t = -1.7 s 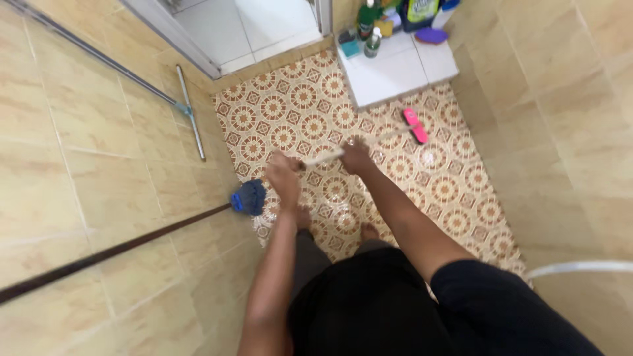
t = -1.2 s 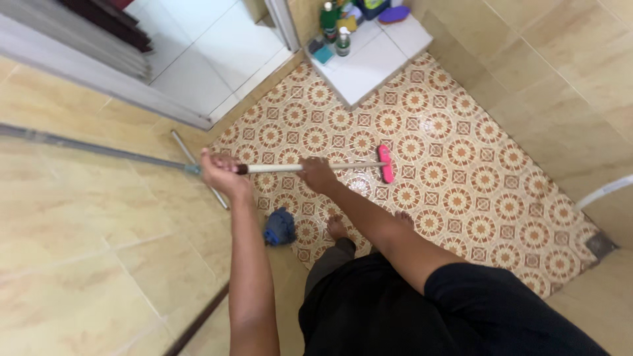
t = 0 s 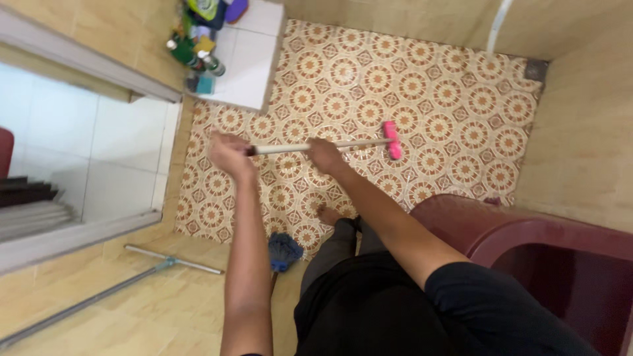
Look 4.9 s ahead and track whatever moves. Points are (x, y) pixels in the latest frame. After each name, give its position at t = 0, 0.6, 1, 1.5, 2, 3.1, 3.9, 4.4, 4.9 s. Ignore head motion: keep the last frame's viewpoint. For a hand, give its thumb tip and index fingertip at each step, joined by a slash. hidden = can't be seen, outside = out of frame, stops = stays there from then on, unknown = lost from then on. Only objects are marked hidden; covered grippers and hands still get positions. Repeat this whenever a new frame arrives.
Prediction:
long-handled pink floor scrub brush: (338, 144) (406, 140) (408, 139) (484, 158) (398, 89) outside outside outside outside
left hand: (217, 132)/(235, 146) (303, 95)/(315, 115) (303, 73)/(311, 94) (405, 116)/(415, 131) (285, 23)/(302, 48) outside outside outside outside
right hand: (304, 152)/(309, 149) (364, 137)/(367, 138) (366, 134)/(368, 135) (439, 156)/(443, 153) (345, 98)/(352, 93) (322, 3)/outside outside outside outside

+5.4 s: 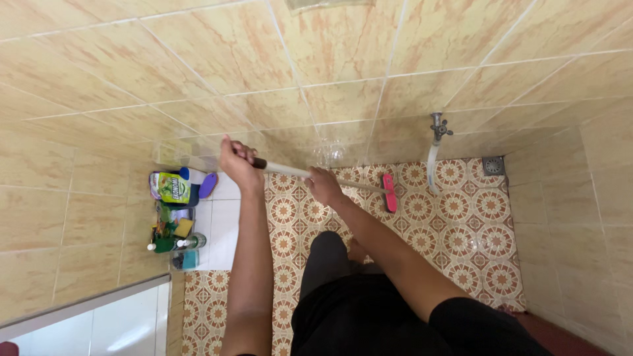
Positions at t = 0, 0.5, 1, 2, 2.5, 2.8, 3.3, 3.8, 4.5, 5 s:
long-handled pink floor scrub brush: (336, 181) (422, 199) (296, 236) (295, 309) outside (293, 345) outside outside outside outside
left hand: (223, 139)/(237, 150) (350, 183)/(358, 189) (180, 229)/(194, 245) outside outside outside outside outside outside outside
right hand: (305, 180)/(309, 175) (387, 198)/(395, 195) (273, 238)/(278, 236) (276, 315)/(282, 308) outside outside/(297, 354) outside outside outside outside

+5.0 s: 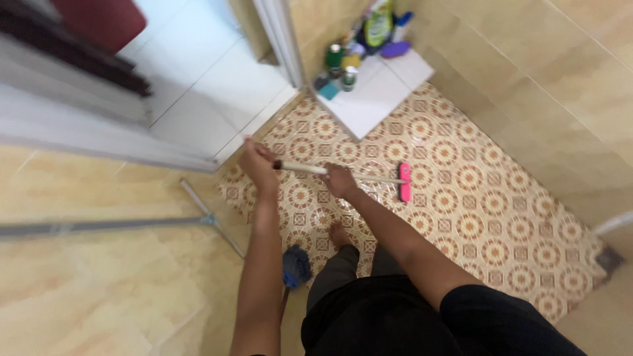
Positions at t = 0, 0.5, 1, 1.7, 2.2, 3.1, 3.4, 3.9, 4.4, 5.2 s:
long-handled pink floor scrub brush: (354, 176) (455, 185) (418, 123) (468, 174) (392, 90) (381, 148) (352, 151) (317, 201) (287, 88) (298, 138)
left hand: (248, 139)/(260, 153) (385, 147)/(389, 164) (349, 14)/(357, 39) (431, 95)/(427, 112) outside (419, 4)/(405, 30) (404, 10)/(389, 33) (347, 95)/(329, 108) outside (298, 20)/(283, 39)
right hand: (319, 176)/(325, 174) (413, 181)/(421, 178) (376, 113)/(379, 116) (431, 158)/(438, 160) (371, 71)/(375, 78) (377, 119)/(379, 126) (355, 122)/(356, 129) (319, 175)/(325, 180) (282, 67)/(289, 71) (302, 123)/(307, 128)

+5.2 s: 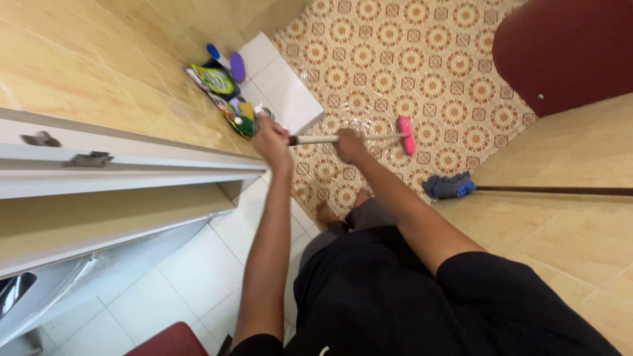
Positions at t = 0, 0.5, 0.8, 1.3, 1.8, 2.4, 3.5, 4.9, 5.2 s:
long-handled pink floor scrub brush: (361, 138) (375, 122) (474, 111) (393, 64) (426, 2) outside outside (448, 49) (446, 57)
left hand: (261, 115)/(277, 133) (275, 97)/(291, 114) (408, 106)/(418, 122) (305, 52)/(323, 71) outside/(366, 15) outside outside (522, 131)/(533, 111) (553, 128)/(559, 106)
right hand: (332, 142)/(336, 139) (343, 130)/(347, 127) (436, 123)/(440, 115) (354, 87)/(357, 84) (393, 26)/(393, 23) outside outside (446, 95)/(436, 93) (447, 98)/(434, 102)

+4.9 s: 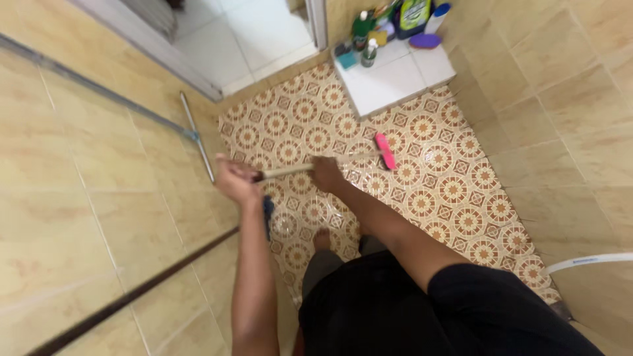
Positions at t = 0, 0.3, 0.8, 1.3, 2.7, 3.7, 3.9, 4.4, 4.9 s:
long-handled pink floor scrub brush: (336, 162) (330, 160) (421, 126) (330, 171) (358, 220) (360, 191) (362, 213) (318, 155) (363, 289)
left hand: (220, 160)/(235, 175) (213, 182)/(230, 193) (357, 145)/(369, 162) (210, 204)/(233, 211) (339, 351)/(354, 339) (400, 325)/(407, 301) outside/(428, 334) (353, 238)/(366, 221) outside
right hand: (306, 172)/(313, 167) (304, 175)/(307, 166) (397, 147)/(403, 133) (305, 190)/(309, 179) (357, 245)/(351, 236) (369, 222)/(358, 218) (375, 240)/(365, 237) (337, 174)/(322, 170) (382, 301)/(371, 298)

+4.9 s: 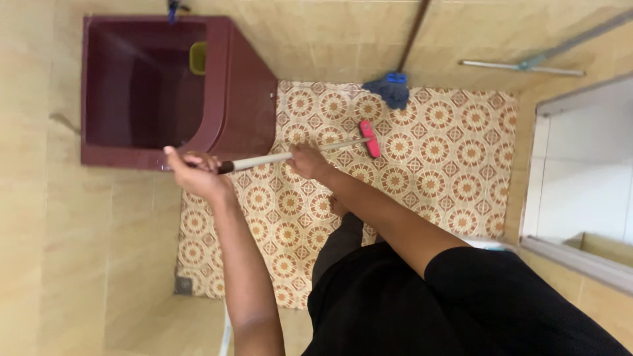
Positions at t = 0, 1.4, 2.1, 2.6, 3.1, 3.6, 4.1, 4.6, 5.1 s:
long-handled pink floor scrub brush: (315, 150) (337, 247) (335, 237) (296, 239) (269, 209) (244, 216) (241, 186) (244, 220) (320, 175)
left hand: (166, 150)/(195, 163) outside outside/(279, 355) outside/(247, 352) (221, 308)/(242, 303) (188, 324)/(206, 321) (195, 271)/(211, 268) (119, 314)/(137, 313) (231, 231)/(247, 238)
right hand: (287, 161)/(292, 152) (321, 268)/(325, 259) (323, 256)/(321, 246) (292, 257)/(293, 249) (275, 226)/(266, 212) (257, 234)/(249, 220) (250, 203)/(248, 199) (239, 239)/(240, 232) (308, 191)/(309, 176)

